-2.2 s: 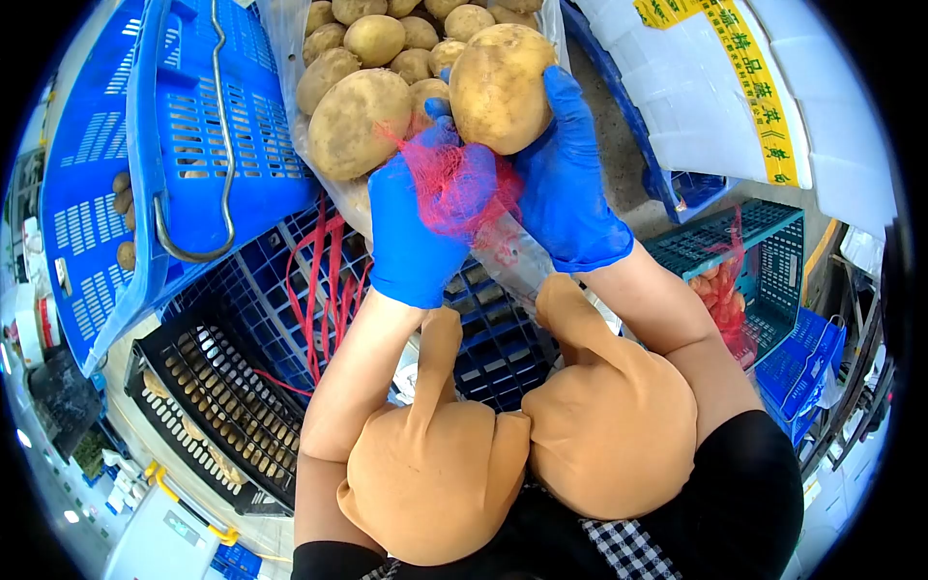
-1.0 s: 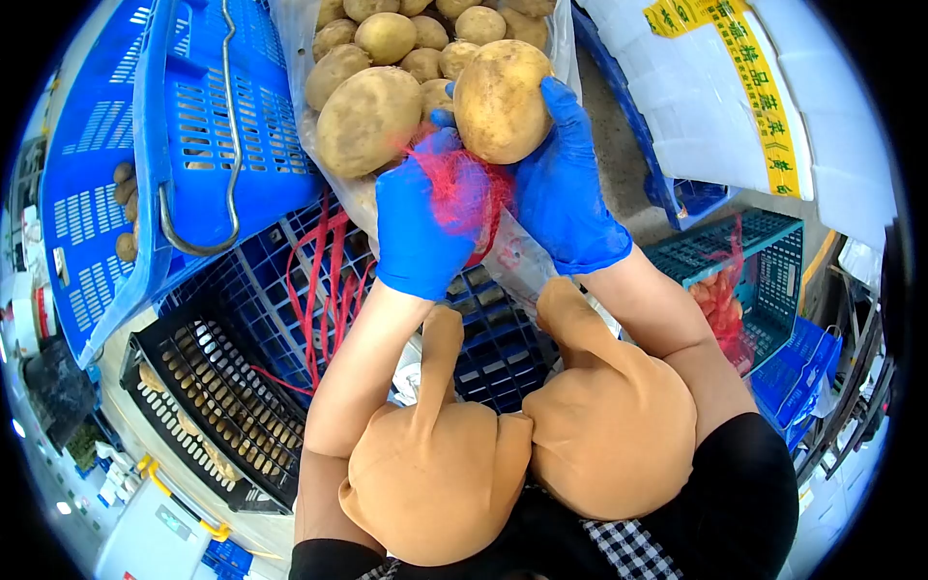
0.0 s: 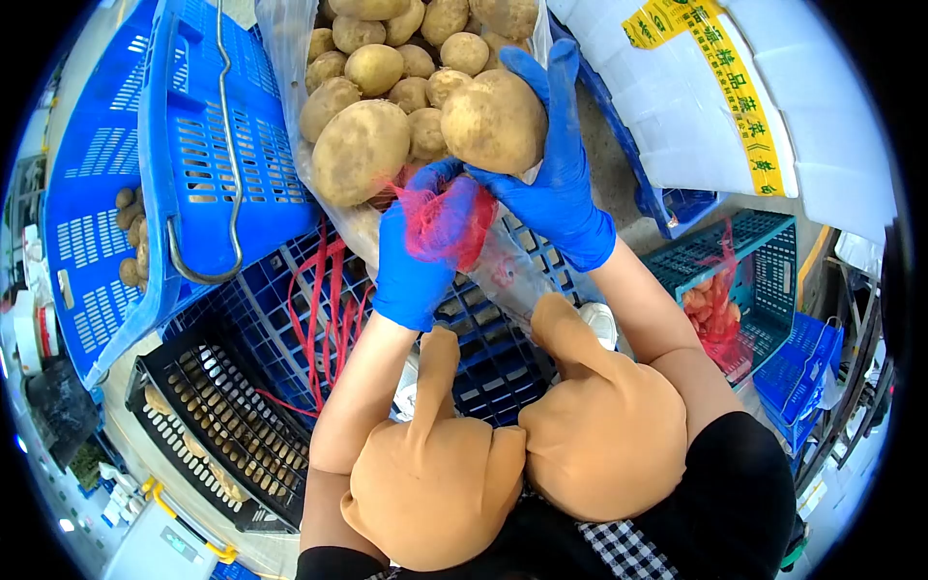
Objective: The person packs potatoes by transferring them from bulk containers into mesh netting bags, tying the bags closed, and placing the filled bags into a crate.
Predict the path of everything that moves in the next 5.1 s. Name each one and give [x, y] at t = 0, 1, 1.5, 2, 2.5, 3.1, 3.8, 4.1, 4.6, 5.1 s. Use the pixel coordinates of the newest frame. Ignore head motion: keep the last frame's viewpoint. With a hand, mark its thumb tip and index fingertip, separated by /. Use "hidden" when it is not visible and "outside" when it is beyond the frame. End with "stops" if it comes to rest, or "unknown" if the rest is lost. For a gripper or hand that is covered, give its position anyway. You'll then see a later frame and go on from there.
red mesh bag: [444, 220] [480, 291] [466, 286] [439, 285] [493, 218] [496, 88] [490, 132] [521, 148] [693, 224] [553, 260]
oblong patchy potato: hidden [436, 225] [436, 225] [497, 167] [543, 142] [668, 141] [535, 178] [529, 210] [538, 217] [553, 228]
left hand: [465, 184]/[460, 172] [468, 288]/[467, 244] [454, 288]/[458, 250] [452, 272]/[444, 233] [525, 189]/[507, 162] [518, 70]/[487, 63] [496, 123]/[496, 127] [533, 151]/[525, 141] [700, 213]/[714, 207] [591, 269]/[609, 255]
right hand: [472, 161]/[524, 59] [545, 287]/[523, 256] [467, 236]/[453, 195] [531, 142]/[497, 148] [576, 194]/[555, 114] [689, 132]/[631, 100] [542, 180]/[516, 135] [511, 175]/[493, 143] [675, 233]/[682, 201] [507, 139]/[503, 105]

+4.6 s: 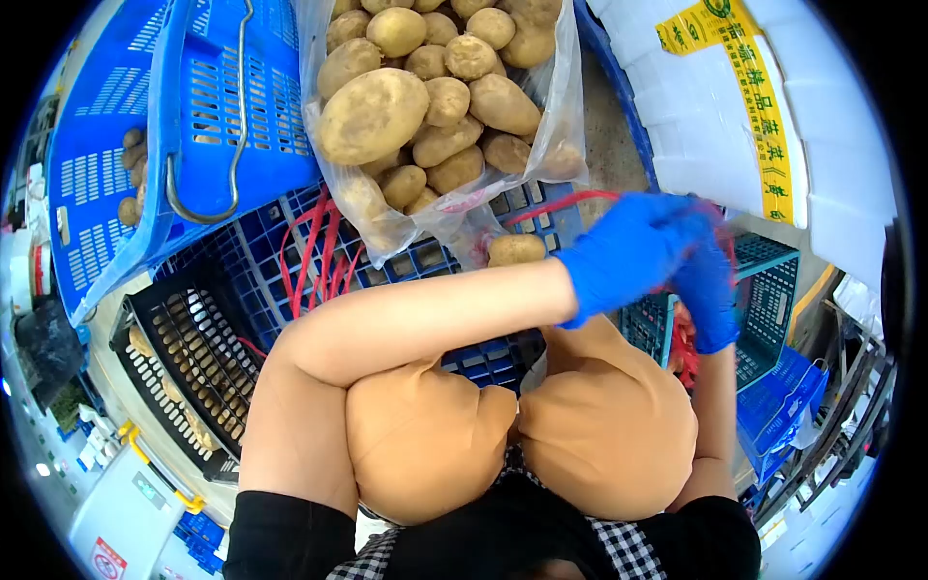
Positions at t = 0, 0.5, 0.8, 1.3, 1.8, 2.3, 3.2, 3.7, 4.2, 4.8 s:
red mesh bag: [696, 232] [546, 239] [453, 235] [404, 252] [406, 256] [413, 265] [397, 267] [329, 274] [378, 271] [718, 314]
large oval potato: [503, 104] [503, 104] [537, 82] [524, 83] stops
oblong patchy potato: [539, 196] [550, 206] [478, 224] [410, 248] [410, 256] [426, 263] [415, 274] [412, 273] [410, 272] [671, 334]
large round potato: hidden hidden hidden hidden hidden hidden [466, 154] [368, 257] [370, 285] [699, 297]
left hand: [705, 220]/[720, 217] [583, 254]/[605, 245] [333, 250]/[382, 238] [346, 227]/[381, 223] [363, 216]/[398, 212] [340, 228]/[380, 219] [307, 222]/[344, 198] [296, 236]/[325, 207] [243, 285]/[275, 272] [325, 112]/[381, 104]
right hand: [677, 239]/[689, 209] [520, 117]/[522, 83] [526, 93]/[552, 61] [462, 152]/[471, 130] [439, 195]/[467, 139] [434, 184]/[456, 159] [514, 129]/[446, 139] [390, 260]/[349, 234] [424, 267]/[419, 234] [766, 310]/[738, 314]

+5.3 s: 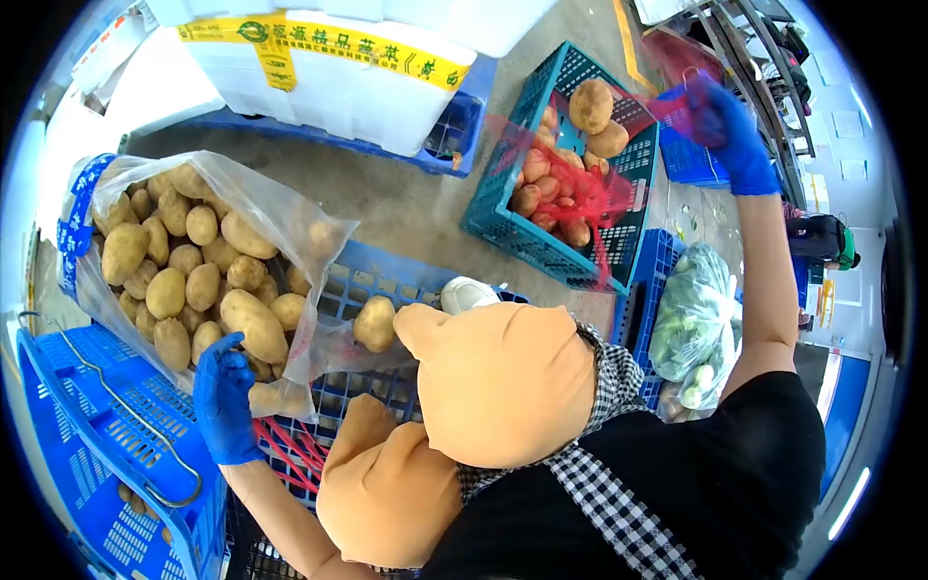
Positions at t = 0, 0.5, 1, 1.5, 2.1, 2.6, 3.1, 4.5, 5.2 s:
red mesh bag: hidden hidden [256, 413] [247, 456] [238, 439] [246, 396] [226, 382] [234, 415] [235, 449]
left hand: [205, 358]/[232, 340] [289, 512]/[288, 502] [248, 424]/[245, 429] [273, 477]/[276, 467] [229, 439]/[236, 438] [249, 393]/[251, 395] [283, 419]/[275, 420] [206, 453]/[221, 420] [221, 433]/[218, 425]
right hand: [705, 83]/[704, 106] [545, 257]/[547, 259] [238, 392]/[239, 381] [227, 451]/[234, 453] [228, 440]/[245, 442] [245, 390]/[250, 388] [204, 373]/[208, 382] [182, 397]/[189, 396] [227, 442]/[219, 435]

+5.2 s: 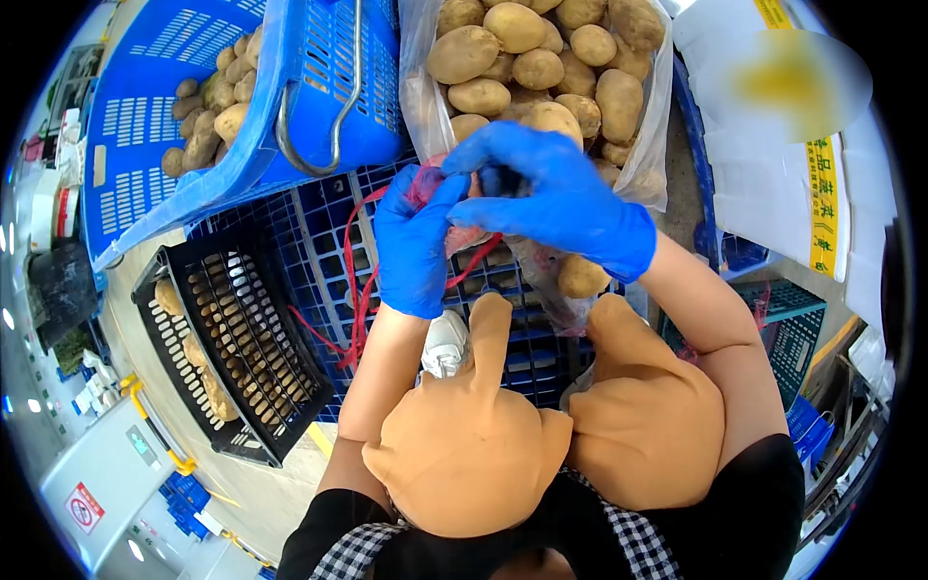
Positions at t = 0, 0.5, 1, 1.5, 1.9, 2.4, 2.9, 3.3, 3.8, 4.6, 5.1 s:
red mesh bag: [447, 210] [461, 173] [459, 187] [483, 215] [513, 250] [484, 257] stops
very large oval potato: [551, 125] [551, 125] [551, 125] [551, 125] [539, 148] [619, 59] hidden hidden hidden hidden [577, 29]
large pale potato: hidden hidden hidden hidden hidden [464, 187] [464, 187] [460, 184] [563, 118] [534, 133] [534, 133]
left hand: [449, 178]/[451, 166] [422, 194]/[423, 192] [351, 171]/[361, 172] [424, 225]/[432, 216] [504, 211]/[501, 197] [464, 214]/[447, 220] [467, 224]/[462, 217] [460, 228]/[464, 215] [460, 226]/[463, 213] [458, 232]/[459, 219] [469, 225]/[468, 217]
right hand: [472, 201]/[469, 183] [512, 118]/[492, 118] [507, 129]/[488, 131] [508, 132]/[511, 134] [526, 183]/[547, 103] [676, 38]/[647, 20] [541, 99]/[545, 80] [454, 185]/[461, 180] [565, 130]/[562, 92] [444, 220]/[436, 199] [489, 206]/[474, 179]

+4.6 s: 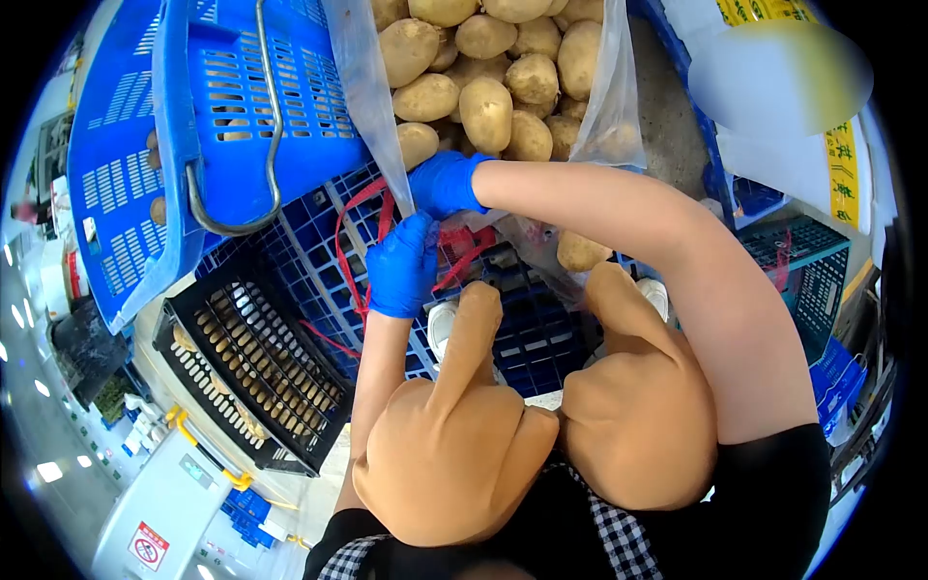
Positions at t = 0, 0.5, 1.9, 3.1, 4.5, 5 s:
red mesh bag: [458, 246] [459, 252] [396, 231] [427, 254] [406, 228] [408, 276]
large pale potato: [486, 113] [486, 113] [536, 118] [474, 146] [541, 182] [480, 229]
left hand: [433, 232]/[431, 218] [439, 224]/[438, 216] [364, 185]/[363, 180] [394, 178]/[423, 178] [351, 167]/[373, 173] [390, 214]/[412, 192]
right hand: [421, 217]/[411, 196] [458, 199]/[440, 170] [586, 84]/[456, 126] [482, 207]/[436, 85] [564, 172]/[399, 186] [480, 274]/[376, 165]

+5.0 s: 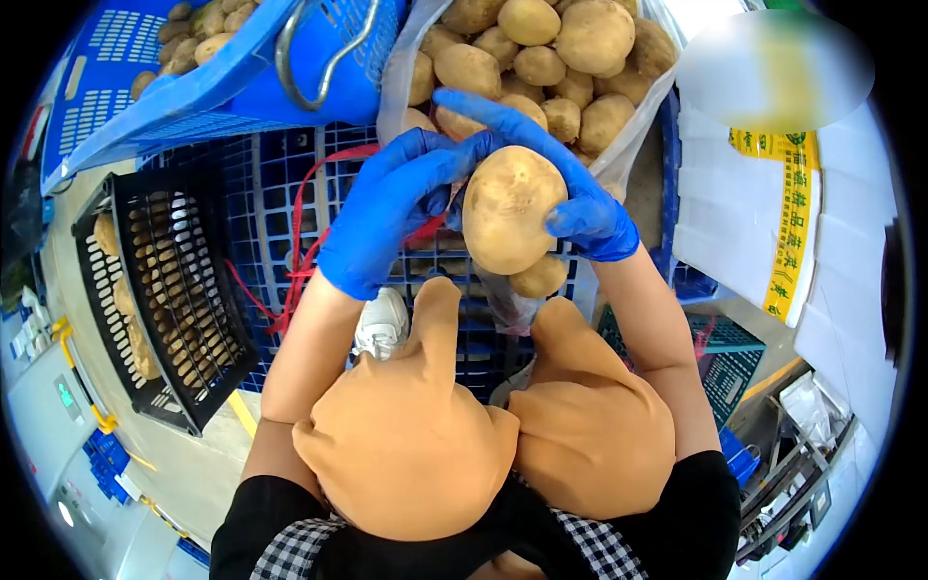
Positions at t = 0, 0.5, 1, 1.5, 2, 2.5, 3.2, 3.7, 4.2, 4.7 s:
red mesh bag: [431, 225] [447, 178] [465, 132] [468, 136] [465, 134] [435, 208] [422, 197] stops
large pale potato: [513, 209] [521, 191] [517, 192] [519, 196] [513, 193] [496, 192] hidden hidden hidden hidden
left hand: [451, 158]/[466, 153] [506, 200]/[489, 160] [508, 204]/[489, 166] [479, 219]/[491, 152] [490, 207]/[484, 159] [446, 174]/[461, 171] [402, 211]/[406, 190] [414, 139]/[408, 128] [414, 132]/[400, 132] [411, 135]/[397, 131]
right hand: [555, 229]/[460, 112] [536, 230]/[487, 90] [533, 231]/[480, 90] [531, 231]/[485, 92] [522, 225]/[484, 91] [521, 177]/[470, 111] [185, 333]/[187, 328] [460, 87]/[457, 59] [446, 61]/[446, 46] [405, 64]/[412, 52]

